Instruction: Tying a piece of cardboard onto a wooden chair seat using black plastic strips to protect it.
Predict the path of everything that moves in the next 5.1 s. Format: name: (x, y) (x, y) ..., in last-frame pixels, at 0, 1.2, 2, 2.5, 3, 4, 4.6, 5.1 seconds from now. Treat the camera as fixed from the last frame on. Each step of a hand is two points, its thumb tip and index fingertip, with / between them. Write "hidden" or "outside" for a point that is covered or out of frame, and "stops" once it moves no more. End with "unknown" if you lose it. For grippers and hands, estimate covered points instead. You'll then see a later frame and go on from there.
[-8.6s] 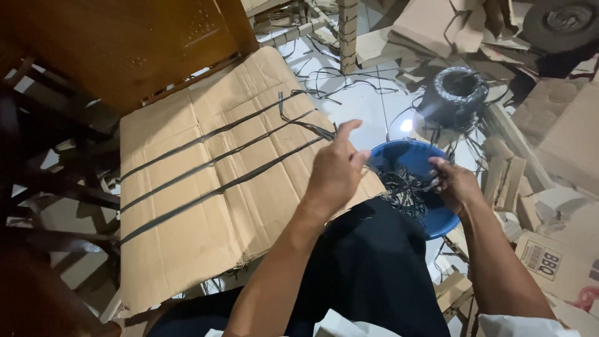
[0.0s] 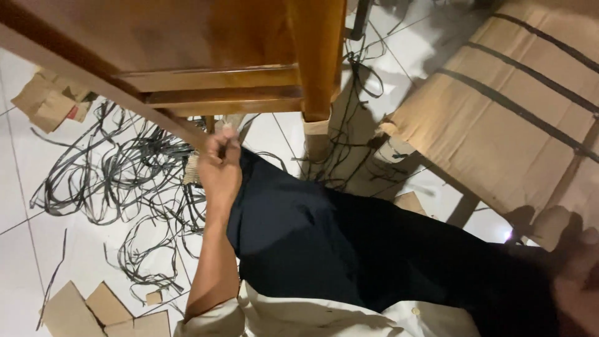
long black plastic strip: (348, 117) (348, 117) (338, 129) (381, 64) (555, 73) (388, 226) hidden hidden
left hand: (239, 144)/(242, 131) (356, 134)/(363, 137) (331, 148)/(326, 148) (369, 76)/(373, 75) (524, 128)/(549, 130) (387, 132)/(413, 110) (253, 166)/(260, 158) (198, 208)/(205, 206)
right hand: (575, 233)/(537, 215) (494, 282)/(491, 275) unknown

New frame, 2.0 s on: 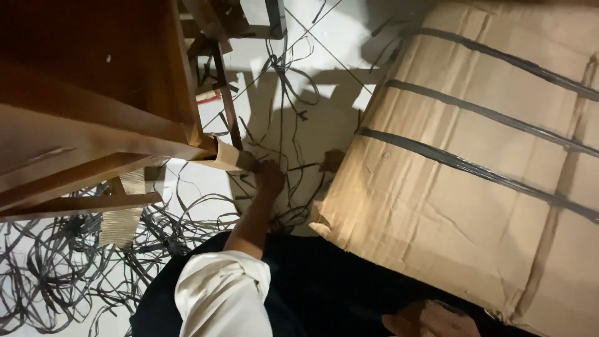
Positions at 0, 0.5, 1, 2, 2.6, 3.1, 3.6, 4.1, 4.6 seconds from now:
long black plastic strip: (281, 150) (292, 105) (475, 309) outside hidden hidden hidden hidden hidden
long black plastic strip: hidden hidden hidden hidden hidden (146, 266) (146, 266) (130, 294) (232, 327)
left hand: (281, 172)/(274, 173) (281, 124)/(286, 118) outside (305, 239)/(330, 203) (165, 291)/(176, 266) (148, 290)/(157, 284) (137, 288)/(127, 279) (100, 313)/(122, 304) outside

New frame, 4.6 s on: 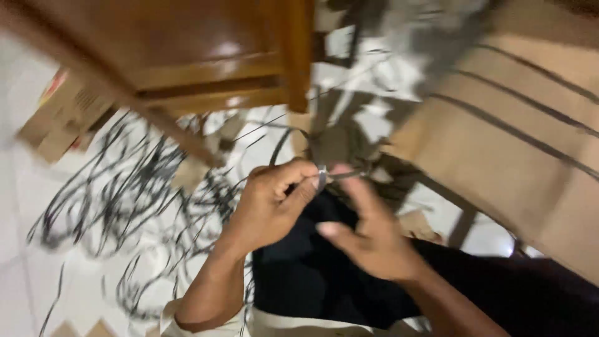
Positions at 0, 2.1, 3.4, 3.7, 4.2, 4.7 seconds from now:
long black plastic strip: (321, 174) (538, 175) (541, 186) (529, 185) (508, 180) (506, 182)
left hand: (313, 178)/(318, 185) (433, 98)/(429, 106) (416, 107)/(414, 104) (406, 109)/(410, 103) (396, 112)/(396, 120) (407, 103)/(405, 111)
right hand: (331, 222)/(336, 174) outside outside outside outside outside

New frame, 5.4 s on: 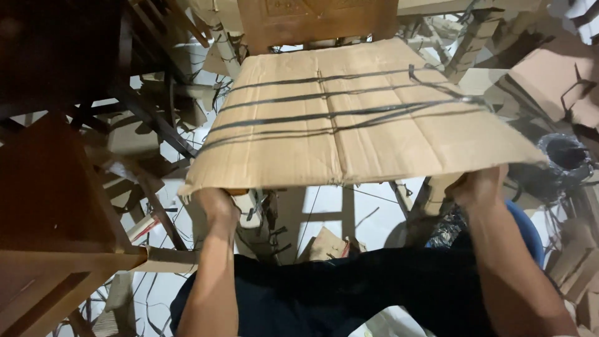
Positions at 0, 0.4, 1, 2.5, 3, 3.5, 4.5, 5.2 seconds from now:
long black plastic strip: (337, 128) (334, 97) (331, 87) (334, 81) (331, 77) (329, 78) (327, 76) (324, 75)
left hand: (209, 176)/(214, 170) (200, 156)/(210, 148) (198, 140)/(208, 132) (224, 147)/(230, 144) (229, 149)/(229, 146) (227, 151)/(226, 154) (221, 145)/(234, 144) (216, 143)/(229, 138)
right hand: (450, 187)/(453, 188) (441, 177)/(453, 180) (453, 153)/(456, 142) (486, 144)/(484, 146) (472, 148)/(466, 159) (431, 167)/(449, 198) (291, 157)/(289, 153) (283, 162)/(277, 159)

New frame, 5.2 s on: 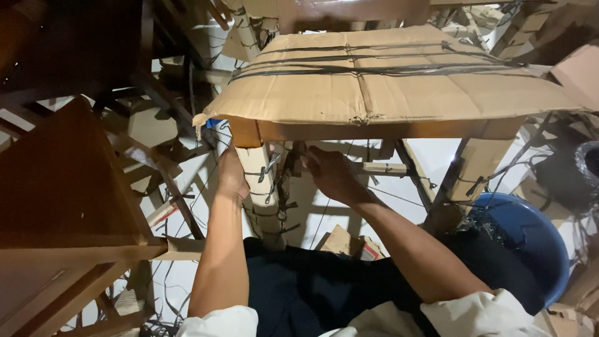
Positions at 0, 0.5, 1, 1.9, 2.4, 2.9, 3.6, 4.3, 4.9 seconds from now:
left hand: (241, 139)/(254, 134) (232, 150)/(235, 156) (252, 148)/(231, 153) (258, 143)/(232, 140) (263, 154)/(238, 148) (258, 148)/(233, 145) (343, 145)/(352, 158) (359, 140)/(367, 146) (388, 142)/(395, 147)
right hand: (309, 162)/(302, 158) (341, 171)/(335, 173) (353, 170)/(347, 173) (365, 163)/(357, 165) (368, 164)/(360, 165) (369, 161)/(363, 165) (379, 166)/(372, 167) (520, 128)/(519, 116) (530, 132)/(514, 144)

